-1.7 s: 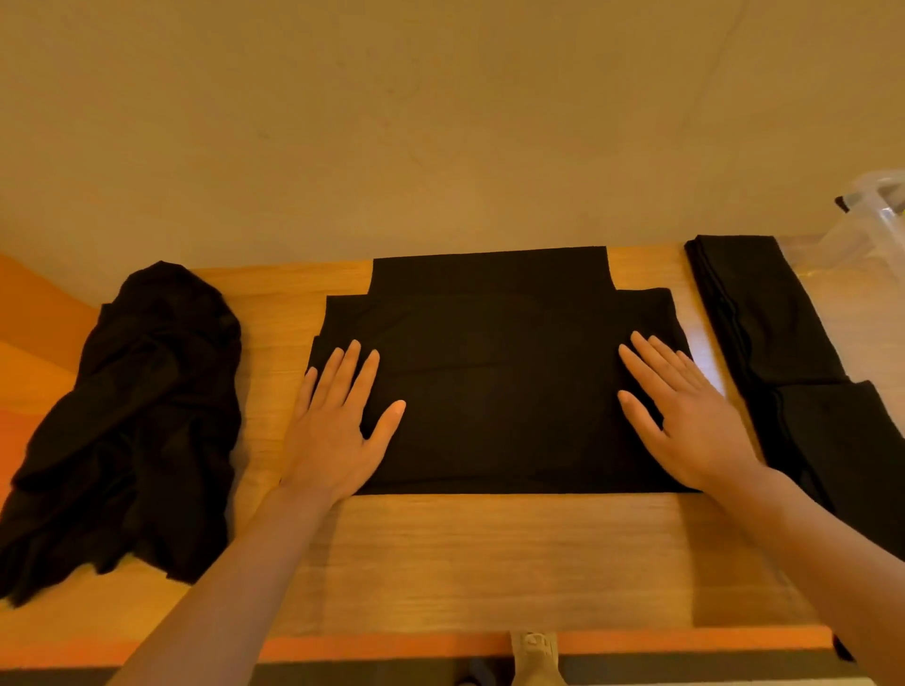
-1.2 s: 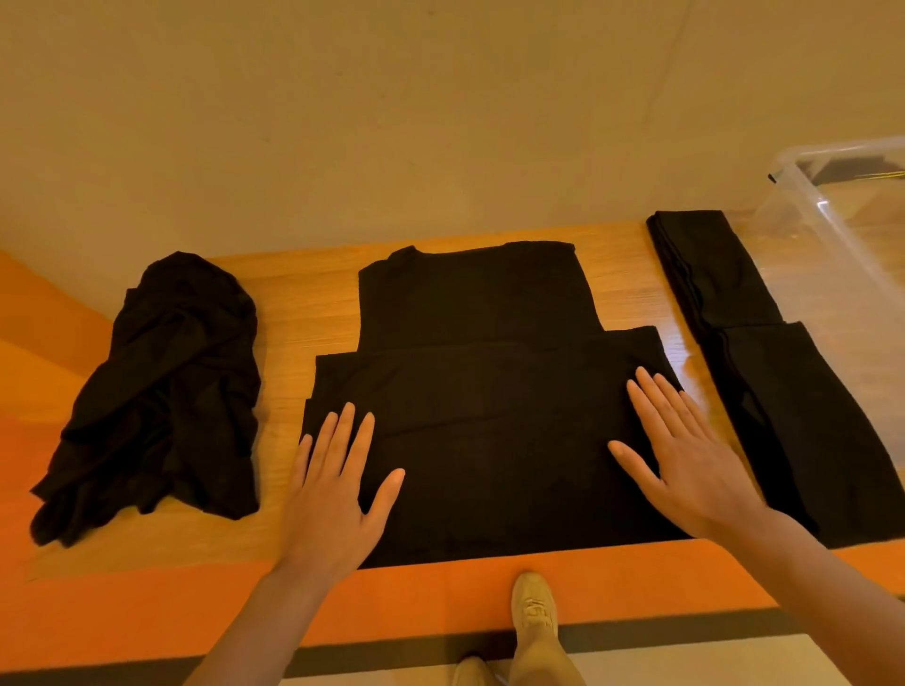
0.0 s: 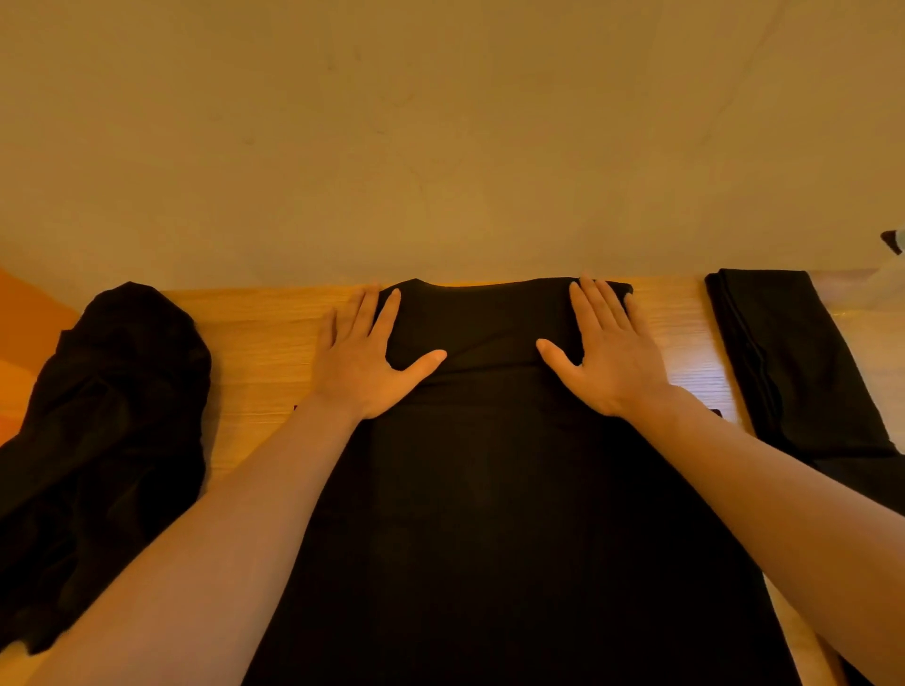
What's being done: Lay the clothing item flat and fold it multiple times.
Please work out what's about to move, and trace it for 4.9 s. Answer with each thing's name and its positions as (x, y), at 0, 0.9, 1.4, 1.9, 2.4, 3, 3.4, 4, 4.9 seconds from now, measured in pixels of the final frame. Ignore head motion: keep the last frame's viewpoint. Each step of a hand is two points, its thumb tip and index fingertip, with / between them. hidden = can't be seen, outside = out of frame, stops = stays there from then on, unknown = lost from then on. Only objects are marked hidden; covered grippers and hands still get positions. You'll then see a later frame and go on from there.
black sleeveless shirt: (502, 488) (507, 550) (508, 568) (520, 564) (519, 561) (519, 609) (538, 620) (511, 513) (509, 500)
left hand: (440, 351)/(394, 287) (425, 512)/(397, 432) (410, 531)/(396, 433) (315, 567)/(294, 534) (307, 543)/(292, 532) (246, 548)/(248, 558) (188, 428)/(204, 424) (396, 377)/(378, 338) (434, 489)/(413, 417)
right hand: (545, 338)/(578, 281) (586, 520)/(595, 444) (590, 553)/(598, 466) (735, 554)/(720, 504) (733, 530)/(721, 497) (786, 548)/(790, 535) (875, 413)/(870, 398) (606, 377)/(612, 334) (580, 492)/(581, 422)

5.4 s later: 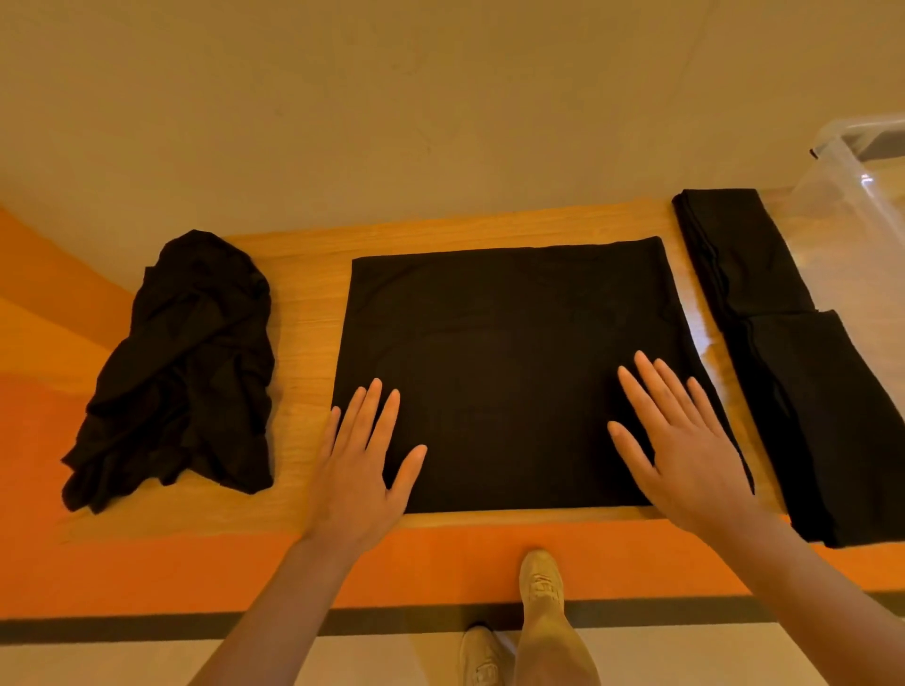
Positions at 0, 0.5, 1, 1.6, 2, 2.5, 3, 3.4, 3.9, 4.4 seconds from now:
black sleeveless shirt: (520, 375) (524, 396) (519, 377) (527, 402) (529, 419) (519, 405) (524, 361) (518, 295) (539, 272) (517, 251)
left hand: (418, 445)/(393, 392) (408, 504)/(387, 432) (403, 518)/(390, 443) (363, 544)/(365, 512) (338, 547)/(347, 525) (289, 497)/(297, 474) (301, 342)/(297, 331) (327, 225)/(314, 228) (421, 209)/(416, 212) (516, 258)/(517, 249)
right hand: (615, 423)/(623, 369) (642, 465)/(650, 407) (653, 491)/(655, 426) (720, 526)/(690, 488) (745, 540)/(714, 509) (795, 531)/(777, 497) (766, 344)/(757, 332) (709, 215)/(704, 217) (641, 210)/(636, 214) (533, 264)/(523, 249)

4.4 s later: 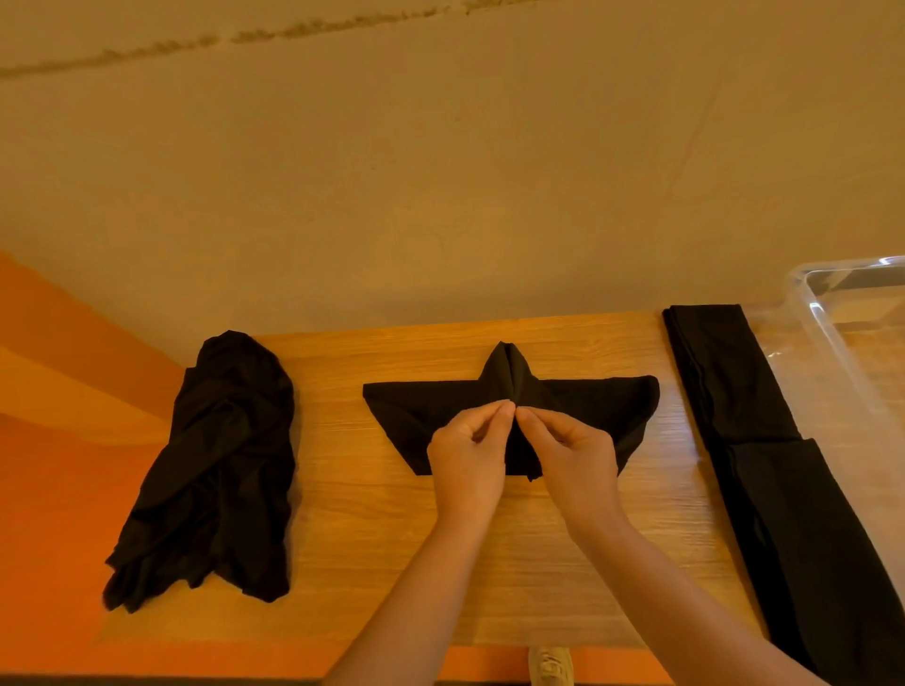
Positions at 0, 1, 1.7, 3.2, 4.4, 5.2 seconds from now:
black sleeveless shirt: (509, 399) (508, 412) (530, 410) (572, 357) (493, 420) (486, 490)
left hand: (508, 404)/(510, 393) (517, 437)/(513, 420) (517, 378)/(501, 379) (430, 164)/(421, 202) (415, 507)/(414, 498) (475, 537)/(464, 487)
right hand: (523, 414)/(513, 401) (524, 424)/(506, 423) (516, 442)/(515, 425) (819, 185)/(832, 175) (602, 476)/(594, 463) (497, 539)/(506, 484)

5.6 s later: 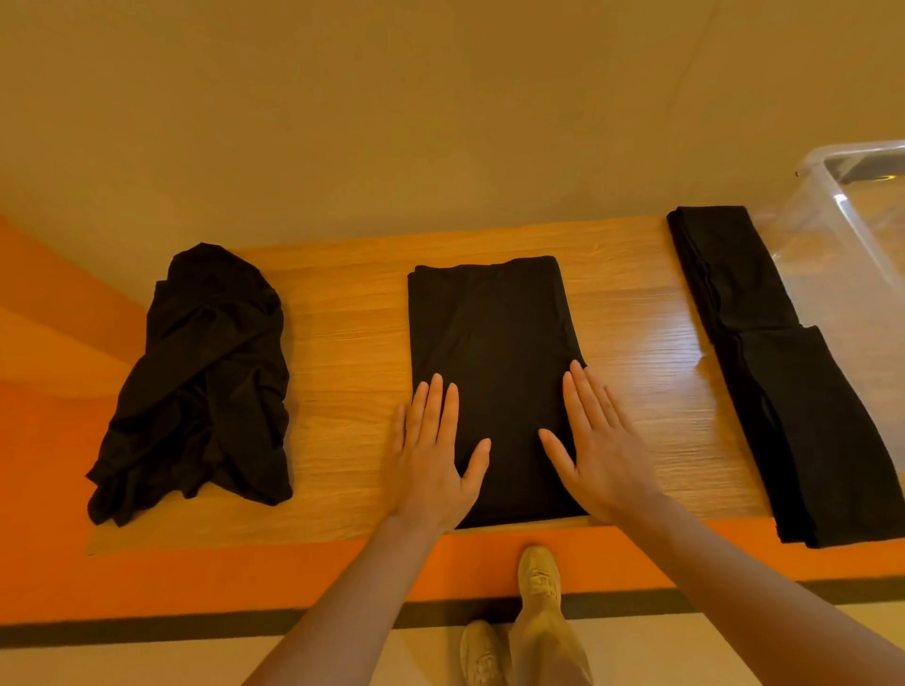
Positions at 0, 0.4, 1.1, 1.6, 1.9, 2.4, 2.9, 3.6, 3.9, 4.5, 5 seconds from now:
black sleeveless shirt: (499, 389) (504, 400) (500, 372) (501, 364) (503, 377) (509, 411) (507, 417) (505, 388) stops
left hand: (482, 439)/(448, 389) (479, 321)/(461, 288) (457, 279)/(432, 244) (484, 491)/(478, 436) (457, 533)/(449, 471) (435, 546)/(445, 526) (414, 512)/(418, 495) (419, 398)/(416, 395) (421, 386)/(418, 385) (495, 440)/(468, 388) (440, 325)/(428, 292)
right hand: (544, 428)/(570, 373) (494, 317)/(509, 275) (512, 274)/(535, 235) (548, 478)/(536, 429) (571, 527)/(562, 462) (612, 538)/(595, 512) (622, 500)/(614, 480) (588, 392)/(590, 386) (584, 383)/(588, 373) (530, 438)/(553, 382) (571, 326)/(567, 293)

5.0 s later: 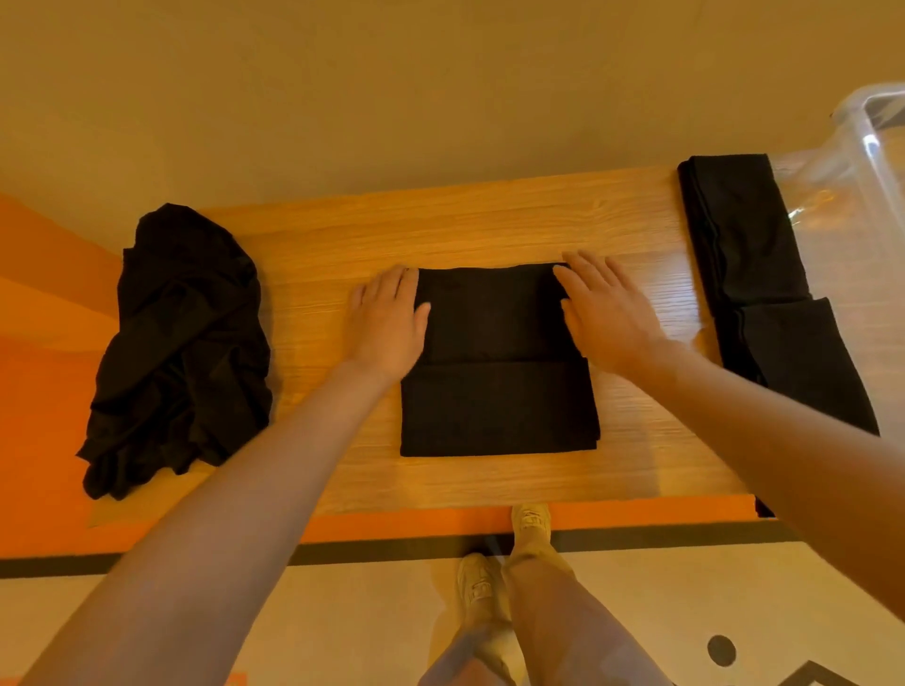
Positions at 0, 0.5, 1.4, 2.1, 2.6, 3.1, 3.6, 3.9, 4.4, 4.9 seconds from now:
black sleeveless shirt: (495, 361) (493, 361) (486, 354) (500, 391) (496, 404) (493, 405) (494, 409) (506, 399) (518, 397) (527, 396)
left hand: (424, 299)/(411, 261) (417, 279)/(418, 277) (399, 274)/(399, 269) (425, 442)/(439, 435) (416, 458)/(428, 443) (418, 459)/(428, 446) (438, 449)/(440, 418) (459, 425)/(433, 367) (491, 408)/(461, 346) (512, 399)/(501, 349)
right hand: (563, 299)/(561, 260) (557, 268)/(564, 260) (545, 252)/(542, 240) (601, 405)/(588, 394) (520, 352)/(507, 312) (550, 379)/(552, 373) (548, 426)/(529, 371) (576, 382)/(577, 349) (556, 383)/(580, 325) (550, 399)/(561, 344)

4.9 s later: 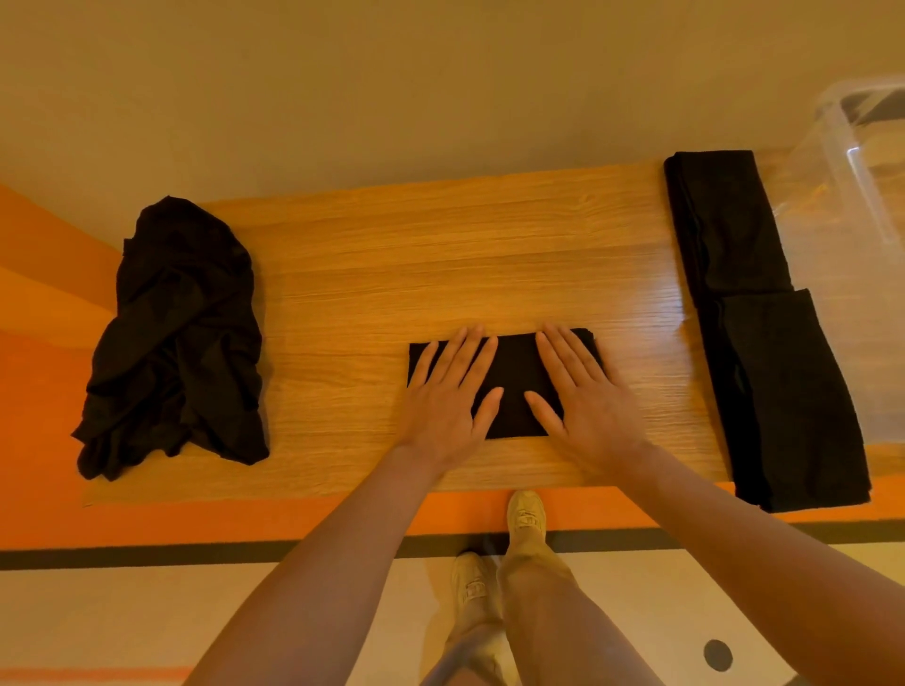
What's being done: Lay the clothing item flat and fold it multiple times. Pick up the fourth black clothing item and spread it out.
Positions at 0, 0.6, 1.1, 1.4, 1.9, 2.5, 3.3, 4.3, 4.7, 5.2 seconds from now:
black sleeveless shirt: (511, 383) (531, 359) (566, 341) (563, 356) (566, 358) (616, 311) (734, 211) stops
left hand: (495, 386)/(486, 337) (516, 361)/(515, 315) (545, 302)/(552, 271) (516, 304)/(523, 282) (525, 308)/(524, 263) (583, 241)/(587, 222) (722, 146)/(724, 128) (704, 226)/(716, 197) (589, 262)/(592, 220) (402, 360)/(393, 314)
right hand: (532, 386)/(545, 333) (551, 364)/(572, 316) (605, 335)/(627, 306) (624, 345)/(639, 313) (627, 384)/(658, 368) (683, 348)/(697, 339) (798, 258)/(797, 267) (716, 259)/(747, 240) (650, 266)/(650, 242) (474, 313)/(473, 299)

